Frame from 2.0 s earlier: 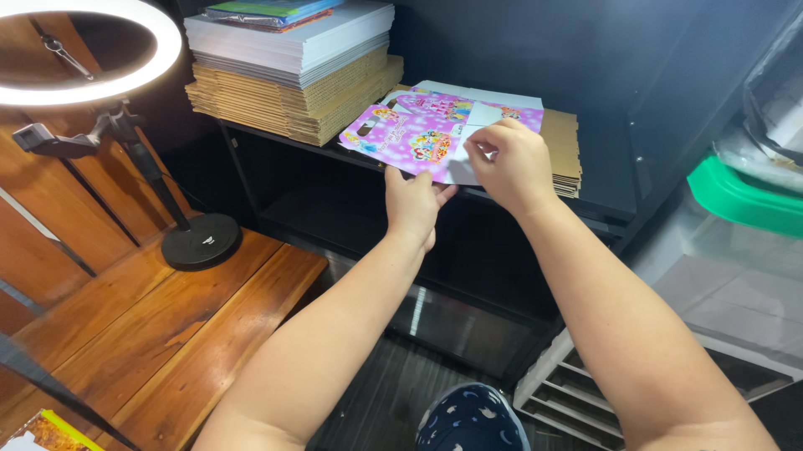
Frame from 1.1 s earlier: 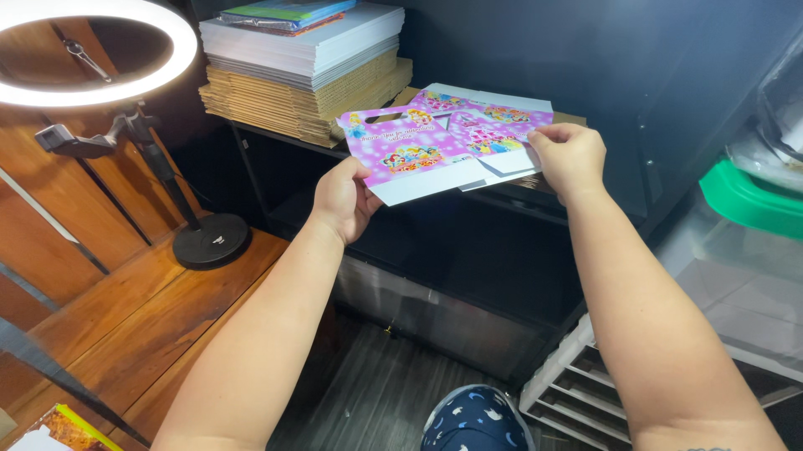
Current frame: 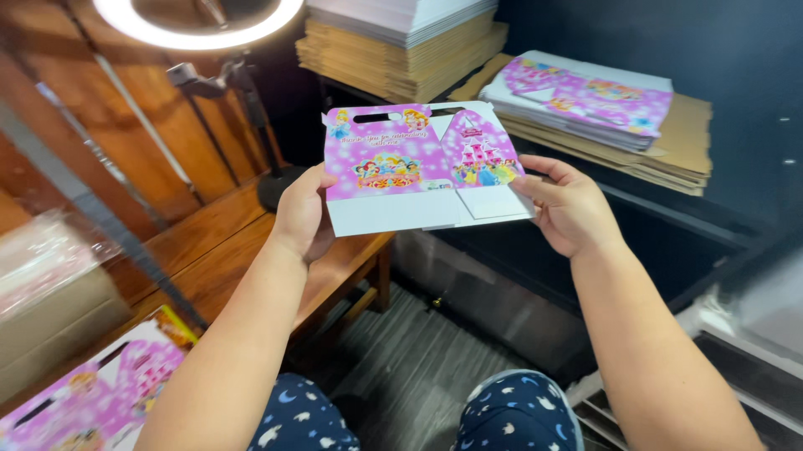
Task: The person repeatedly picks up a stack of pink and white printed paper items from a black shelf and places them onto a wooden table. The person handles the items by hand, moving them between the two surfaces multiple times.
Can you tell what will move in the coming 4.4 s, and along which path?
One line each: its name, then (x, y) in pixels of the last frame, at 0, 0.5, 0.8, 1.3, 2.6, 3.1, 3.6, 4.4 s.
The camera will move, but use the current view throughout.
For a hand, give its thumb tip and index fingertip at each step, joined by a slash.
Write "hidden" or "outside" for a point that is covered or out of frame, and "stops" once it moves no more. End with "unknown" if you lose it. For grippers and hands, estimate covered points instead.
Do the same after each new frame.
flat pink and white princess gift box: (424, 168) (265, 232) (186, 278) (159, 321) (87, 380) (56, 421) (69, 432) (70, 432)
left hand: (342, 175)/(354, 156) (217, 265)/(203, 240) (160, 323)/(133, 296) (89, 404)/(62, 379) outside outside outside outside
right hand: (510, 183)/(518, 160) (380, 228)/(387, 206) (318, 256)/(325, 237) (262, 303)/(264, 286) (215, 338)/(217, 319) (194, 366)/(195, 346) (204, 377)/(207, 358) (213, 382)/(208, 363)

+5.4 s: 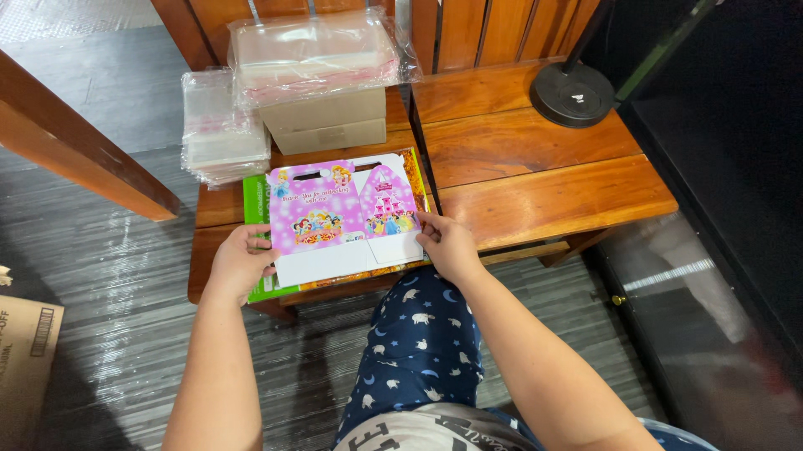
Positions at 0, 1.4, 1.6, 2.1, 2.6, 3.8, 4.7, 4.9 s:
flat pink and white princess gift box: (344, 218) (616, 262) stops
left hand: (280, 254)/(268, 232) (681, 219)/(694, 196) outside outside outside outside outside outside
right hand: (420, 238)/(419, 218) outside outside outside outside outside outside outside

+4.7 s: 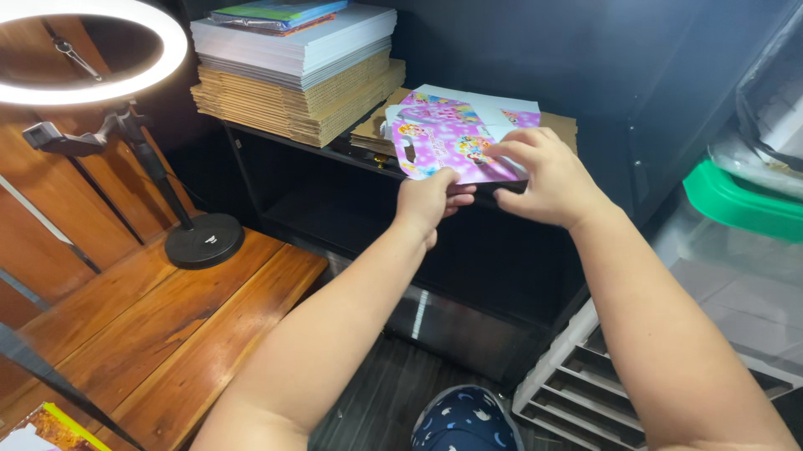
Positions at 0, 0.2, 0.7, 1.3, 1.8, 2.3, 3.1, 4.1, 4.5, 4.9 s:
flat pink and white princess gift box: (454, 143) (458, 144) (454, 153) (466, 152) (432, 167) (281, 236) outside outside outside outside
left hand: (458, 178)/(460, 179) (435, 174)/(439, 176) (429, 173)/(419, 168) (414, 175)/(402, 159) (370, 193)/(368, 178) (226, 276)/(224, 256) outside outside outside outside
right hand: (497, 194)/(486, 153) (521, 186)/(507, 168) (468, 180)/(458, 175) (543, 149)/(551, 143) (515, 173)/(524, 158) (374, 230)/(379, 206) (139, 405)/(142, 381) outside outside outside/(106, 442)

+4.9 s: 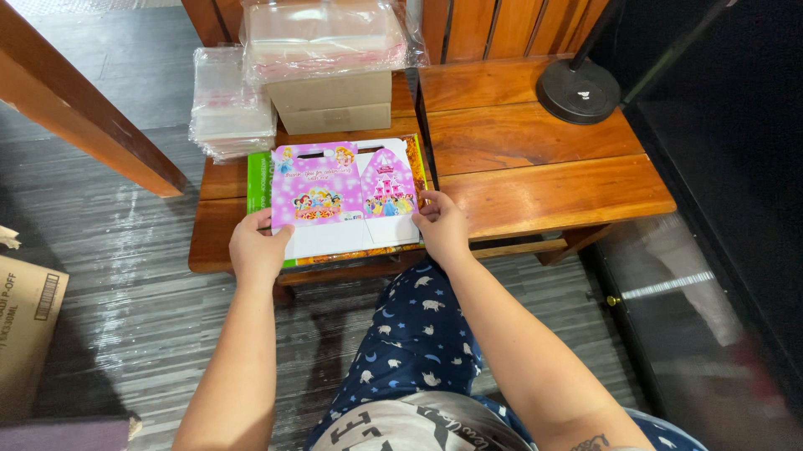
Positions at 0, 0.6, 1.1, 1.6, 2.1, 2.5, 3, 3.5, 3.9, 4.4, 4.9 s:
flat pink and white princess gift box: (344, 198) (344, 198) (344, 198) (345, 199) (467, 184) stops
left hand: (291, 230)/(271, 216) (271, 228)/(262, 212) (269, 228)/(261, 214) (269, 230)/(262, 216) (265, 204)/(257, 193) (483, 197)/(480, 187) outside outside outside outside outside
right hand: (416, 217)/(425, 194) (424, 222)/(420, 198) (428, 222)/(445, 184) (430, 222)/(445, 188) (503, 223)/(501, 207) (760, 272)/(767, 257) outside outside outside outside outside

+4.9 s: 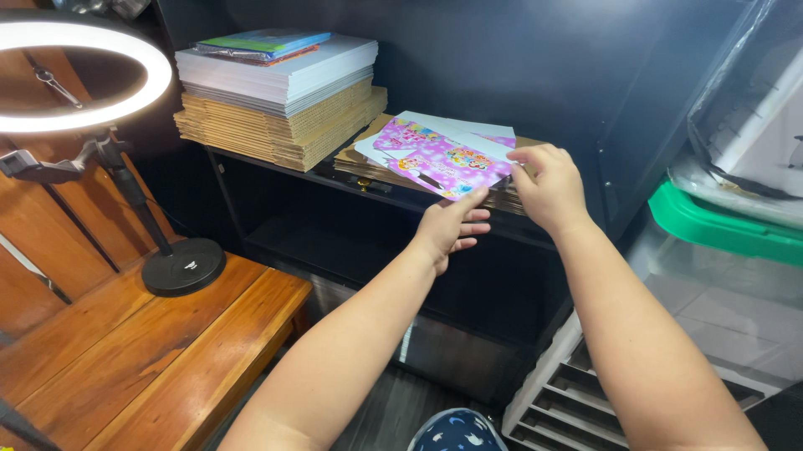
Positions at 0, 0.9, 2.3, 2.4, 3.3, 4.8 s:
flat pink and white princess gift box: (445, 155) (446, 162) (401, 179) (403, 180) (367, 200) outside
left hand: (488, 188)/(475, 201) (404, 179)/(435, 202) (350, 202)/(345, 183) (350, 200)/(347, 182) (283, 219)/(262, 199) outside
right hand: (514, 167)/(510, 158) (512, 193)/(510, 196) (504, 174)/(510, 170) (501, 175)/(508, 174) (452, 204)/(455, 188) outside

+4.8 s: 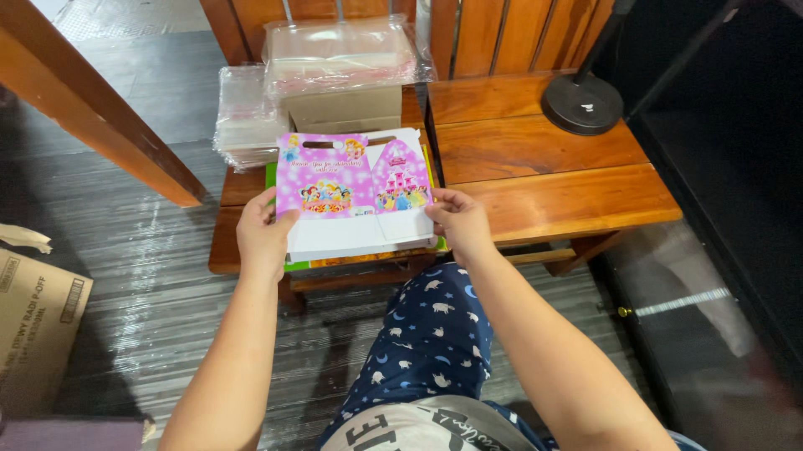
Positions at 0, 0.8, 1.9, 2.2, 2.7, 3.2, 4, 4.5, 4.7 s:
flat pink and white princess gift box: (355, 193) (355, 199) (354, 199) (354, 199) (354, 198) (355, 198) (558, 209) stops
left hand: (298, 211)/(275, 189) (306, 230)/(286, 210) (305, 231)/(286, 213) (305, 231)/(285, 214) (306, 232)/(285, 215) (305, 232)/(285, 216) (400, 175)/(393, 161) (779, 191)/(785, 174) outside
right hand: (425, 208)/(431, 192) (421, 222)/(428, 210) (422, 227)/(423, 214) (424, 229)/(424, 214) (424, 229)/(423, 214) (425, 230)/(425, 214) (629, 256)/(627, 245) outside outside

